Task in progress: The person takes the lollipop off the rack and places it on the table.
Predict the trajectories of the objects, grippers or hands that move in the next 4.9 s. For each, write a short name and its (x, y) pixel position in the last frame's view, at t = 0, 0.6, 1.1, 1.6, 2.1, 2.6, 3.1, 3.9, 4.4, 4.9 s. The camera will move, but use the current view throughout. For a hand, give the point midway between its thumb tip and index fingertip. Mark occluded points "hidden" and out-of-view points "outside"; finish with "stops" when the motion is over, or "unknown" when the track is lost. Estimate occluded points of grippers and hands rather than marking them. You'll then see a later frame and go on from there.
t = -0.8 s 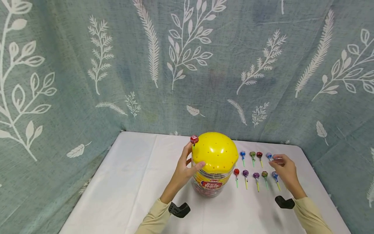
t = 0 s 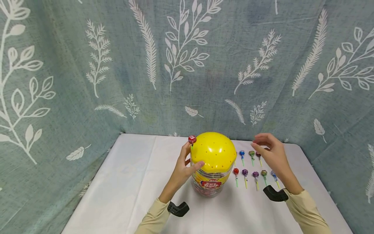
red lollipop with green stick: (192, 140) (192, 140) (192, 140) (192, 140) (192, 140) (195, 134) (203, 130) (223, 129) (234, 128) (251, 132)
right hand: (246, 140) (225, 137) (207, 137) (188, 140) (184, 140) (187, 134) (195, 130) (214, 129) (226, 129) (242, 133)

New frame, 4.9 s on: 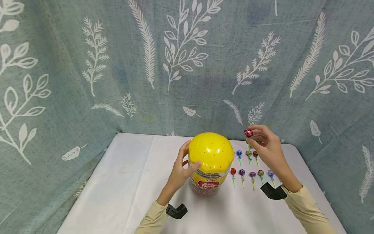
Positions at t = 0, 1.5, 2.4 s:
red lollipop with green stick: (249, 133) (284, 151) (286, 167)
right hand: (240, 134) (276, 150) (279, 166)

